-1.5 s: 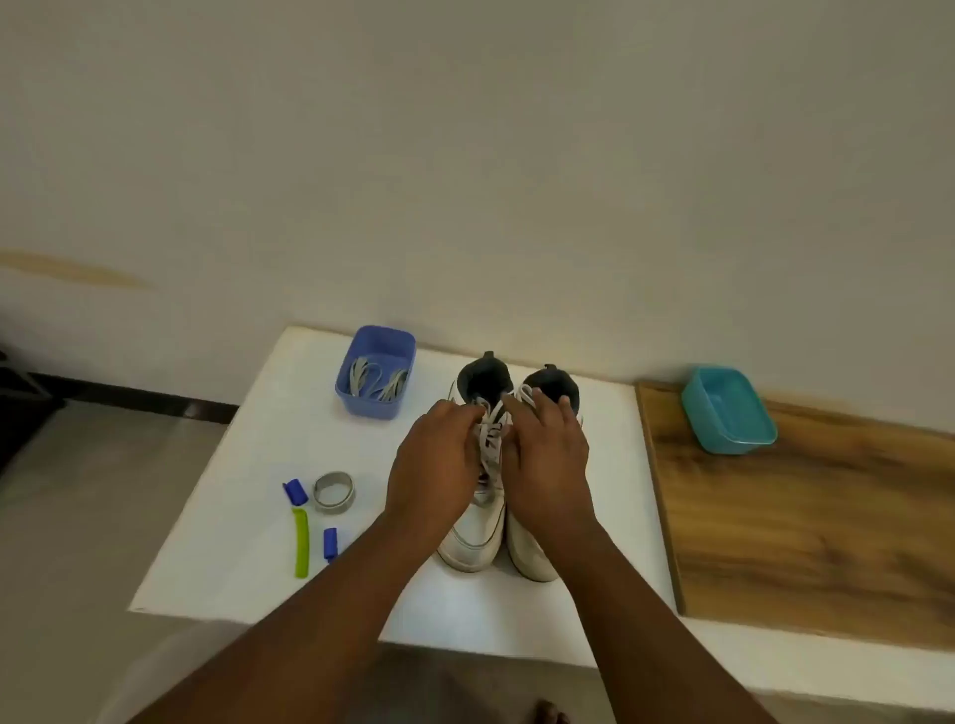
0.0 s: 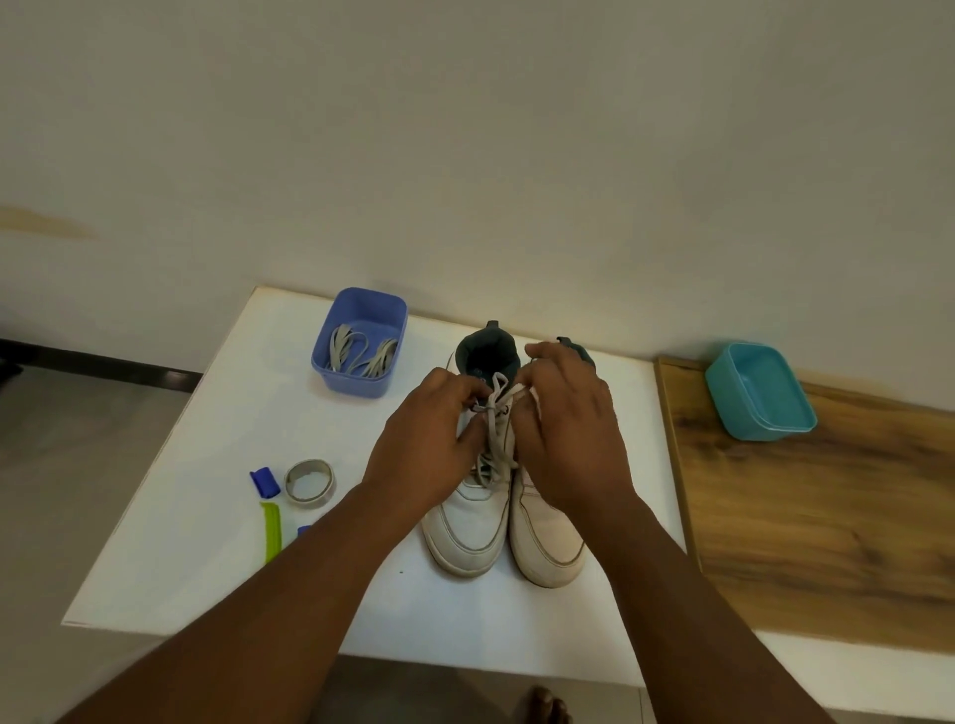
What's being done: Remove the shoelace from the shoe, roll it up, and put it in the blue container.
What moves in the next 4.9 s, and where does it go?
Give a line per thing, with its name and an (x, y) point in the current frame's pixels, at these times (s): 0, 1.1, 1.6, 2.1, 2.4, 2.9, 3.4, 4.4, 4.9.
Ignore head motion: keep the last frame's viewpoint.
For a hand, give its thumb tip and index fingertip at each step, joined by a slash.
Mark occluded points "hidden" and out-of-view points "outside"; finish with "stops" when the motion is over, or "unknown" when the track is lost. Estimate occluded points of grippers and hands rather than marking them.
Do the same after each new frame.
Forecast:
white shoelace: (497, 418) (506, 422) (491, 417) (485, 420) (484, 432) (500, 428) (490, 432) stops
left hand: (487, 410)/(486, 386) (507, 403)/(508, 410) (449, 326)/(463, 332) (278, 282)/(335, 333) (457, 415)/(449, 426) (494, 395)/(495, 385) (466, 388)/(468, 394) (493, 402)/(494, 398) (489, 399)/(487, 374)
right hand: (528, 391)/(520, 384) (567, 374)/(565, 348) (541, 382)/(537, 382) (687, 372)/(688, 345) (657, 350)/(649, 329) (542, 411)/(516, 382) (539, 406)/(512, 396) (530, 411)/(508, 396) (530, 412)/(509, 397)

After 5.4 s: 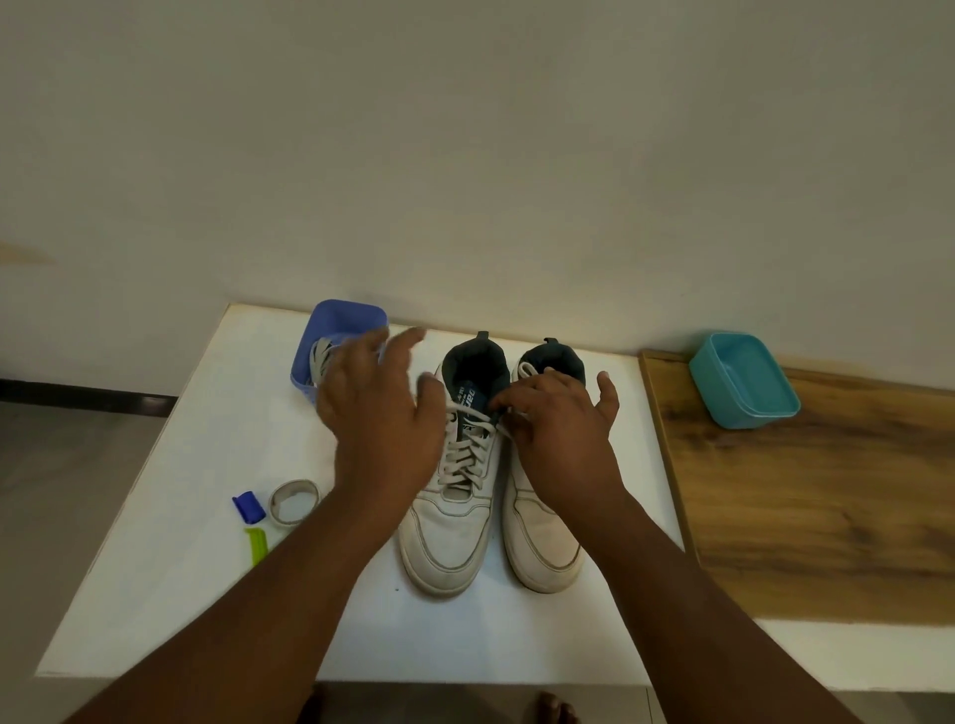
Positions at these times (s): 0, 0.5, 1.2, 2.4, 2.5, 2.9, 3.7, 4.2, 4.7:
left hand: (426, 372)/(422, 343) (376, 343)/(392, 350) (461, 493)/(442, 517) (468, 428)/(465, 407) (465, 428)/(464, 407) (476, 431)/(466, 402) (471, 434)/(464, 402) (475, 433)/(467, 403) (461, 424)/(469, 395)
right hand: (511, 413)/(493, 404) (517, 413)/(492, 403) (471, 421)/(469, 421) (503, 407)/(491, 403) (542, 394)/(532, 390) (482, 422)/(473, 413) (505, 406)/(499, 403) (574, 379)/(574, 375) (520, 443)/(507, 394)

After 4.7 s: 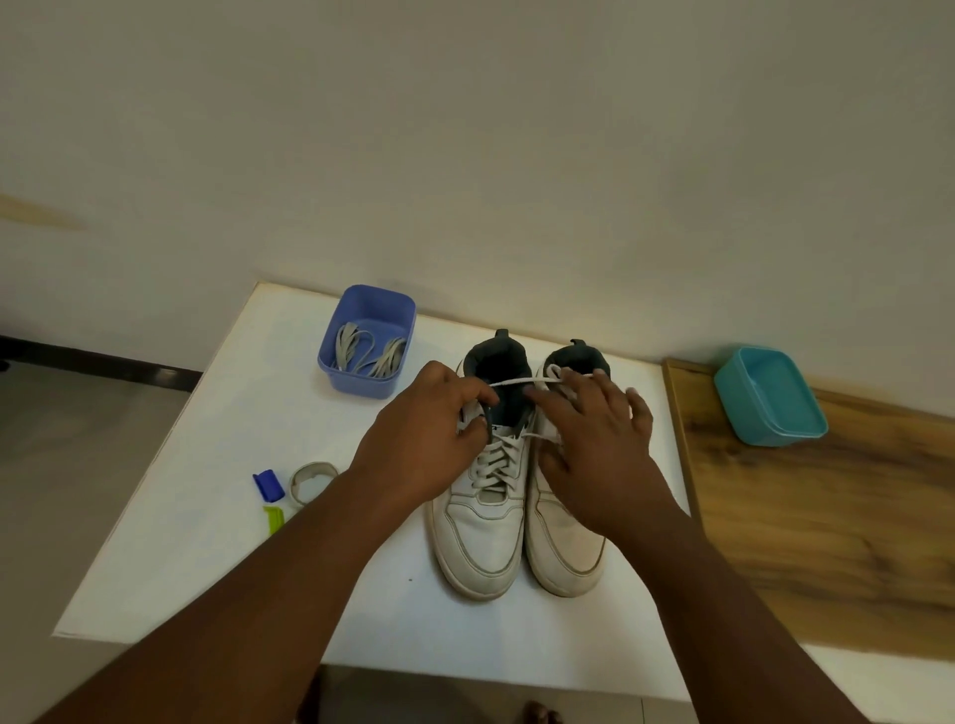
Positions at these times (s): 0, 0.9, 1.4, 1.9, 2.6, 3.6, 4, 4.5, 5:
left hand: (484, 418)/(493, 390) (453, 410)/(485, 392) (445, 411)/(482, 399) (446, 411)/(483, 399) (461, 403)/(484, 394) stops
right hand: (541, 442)/(531, 392) (507, 429)/(504, 380) (520, 422)/(515, 428) (534, 409)/(528, 413) (504, 426)/(498, 409) (500, 427)/(495, 422) (619, 391)/(613, 390) (510, 425)/(506, 422) (638, 389)/(639, 391)

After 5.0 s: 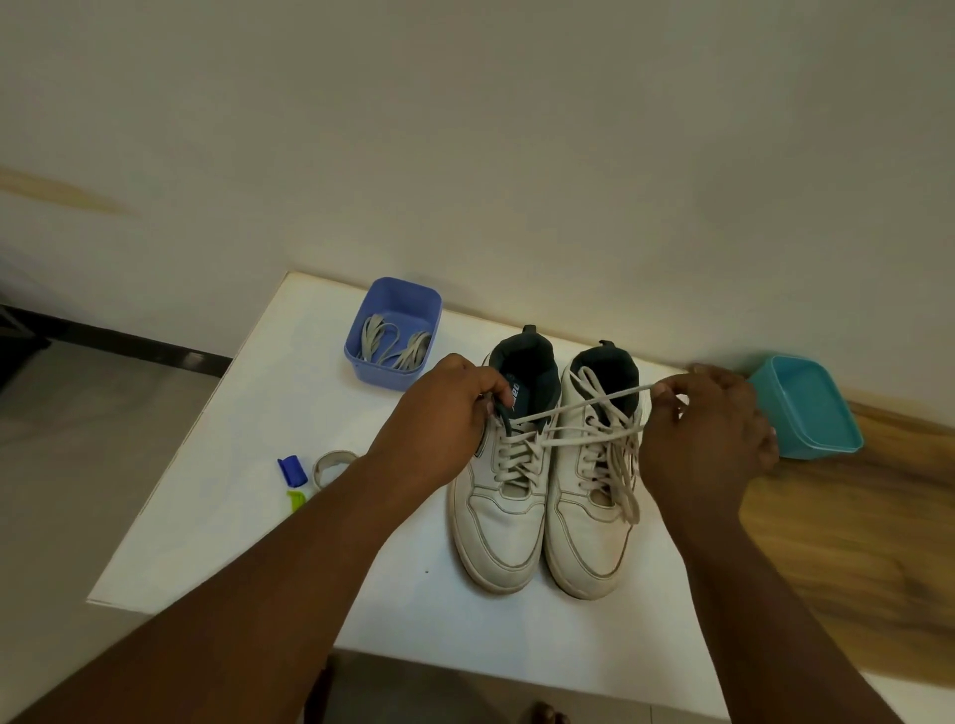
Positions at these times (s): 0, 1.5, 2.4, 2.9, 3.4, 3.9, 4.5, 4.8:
white shoelace: (522, 445) (532, 464) (514, 443) (504, 441) (498, 435) (504, 441) (493, 445) (506, 448)
white sneaker: (501, 472) (510, 472) (496, 462) stops
left hand: (486, 397)/(510, 400) (535, 422)/(528, 412) (493, 395)/(502, 371) (452, 350)/(449, 326) (433, 330)/(439, 338) (496, 374)/(492, 380) (455, 377)/(468, 340) (508, 394)/(502, 366)
right hand: (669, 393)/(670, 395) (557, 419)/(542, 381) (575, 419)/(542, 410) (570, 418)/(538, 409) (572, 419)/(536, 406) (572, 419)/(534, 406) (525, 427)/(533, 404) (554, 419)/(538, 413)

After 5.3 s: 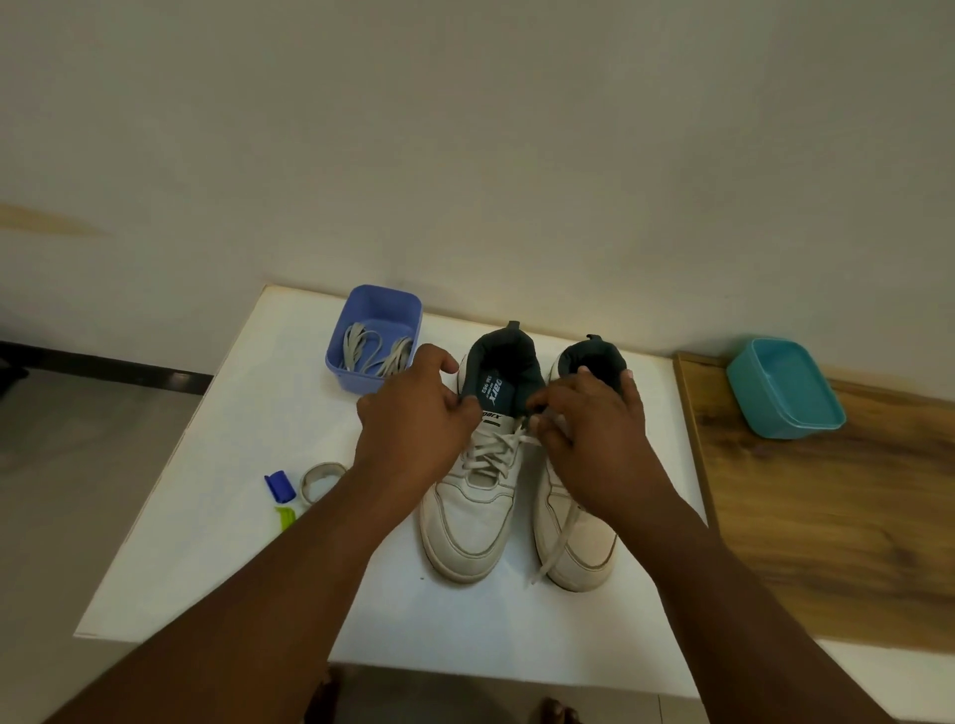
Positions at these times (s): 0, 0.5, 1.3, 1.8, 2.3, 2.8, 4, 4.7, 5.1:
white shoelace: (491, 451) (497, 441) (505, 439) (505, 434) (507, 435) (507, 434) (511, 438) (518, 453) (521, 443)
left hand: (470, 391)/(453, 367) (477, 392)/(457, 373) (481, 394)/(466, 372) (483, 395)/(466, 373) (485, 394)/(469, 371) (482, 394)/(469, 368) (493, 396)/(478, 361) (508, 426)/(502, 419) (520, 428)/(512, 414)
right hand: (535, 413)/(524, 402) (538, 416)/(531, 417) (562, 417)/(564, 380) (601, 390)/(597, 384) (620, 378)/(609, 382) (631, 373)/(642, 360) (593, 374)/(579, 381) (544, 424)/(519, 404) (549, 422)/(527, 409)

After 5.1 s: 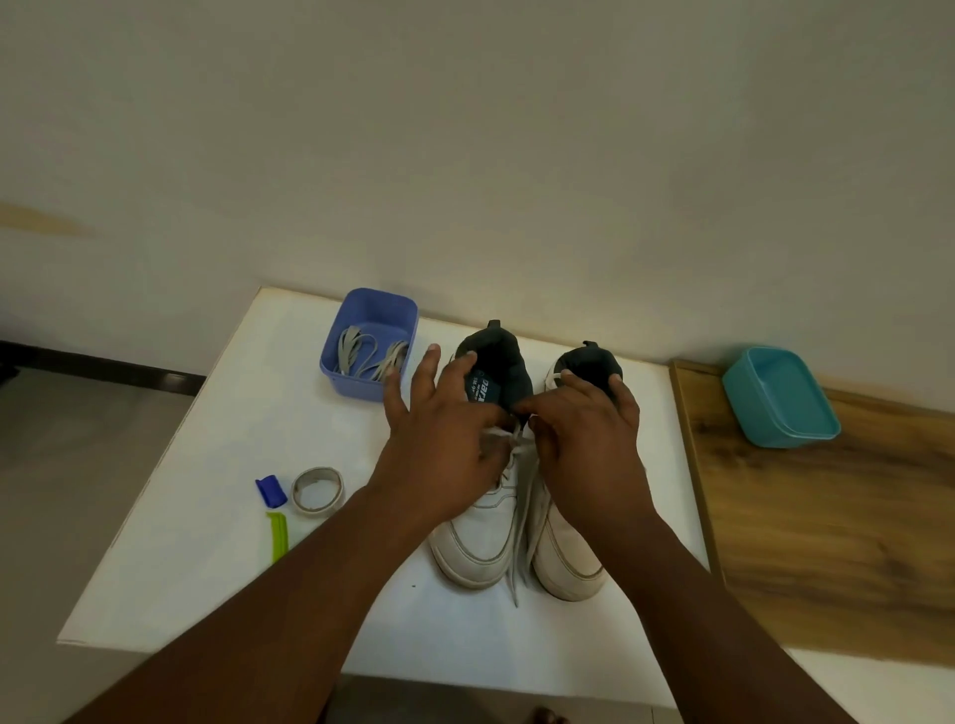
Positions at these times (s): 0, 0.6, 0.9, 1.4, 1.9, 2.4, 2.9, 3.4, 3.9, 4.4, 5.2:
white shoelace: (512, 449) (497, 452) (489, 451) (488, 448) (484, 453) (484, 461) (496, 462) (499, 458) (496, 461) (495, 452) (471, 441)
left hand: (510, 434)/(503, 420) (487, 412)/(482, 410) (453, 381)/(458, 355) (443, 359)/(439, 342) (409, 326)/(421, 338) (449, 441)/(423, 451) (499, 428)/(489, 414) (475, 419)/(464, 409) (474, 404)/(468, 390) (475, 410)/(463, 384) (401, 378)/(386, 356)
right hand: (540, 428)/(518, 415) (537, 425)/(515, 410) (541, 430)/(515, 406) (546, 423)/(514, 406) (546, 421)/(514, 405) (518, 421)/(511, 400) (544, 424)/(509, 403) (547, 430)/(518, 429) (530, 428)/(512, 420) stops

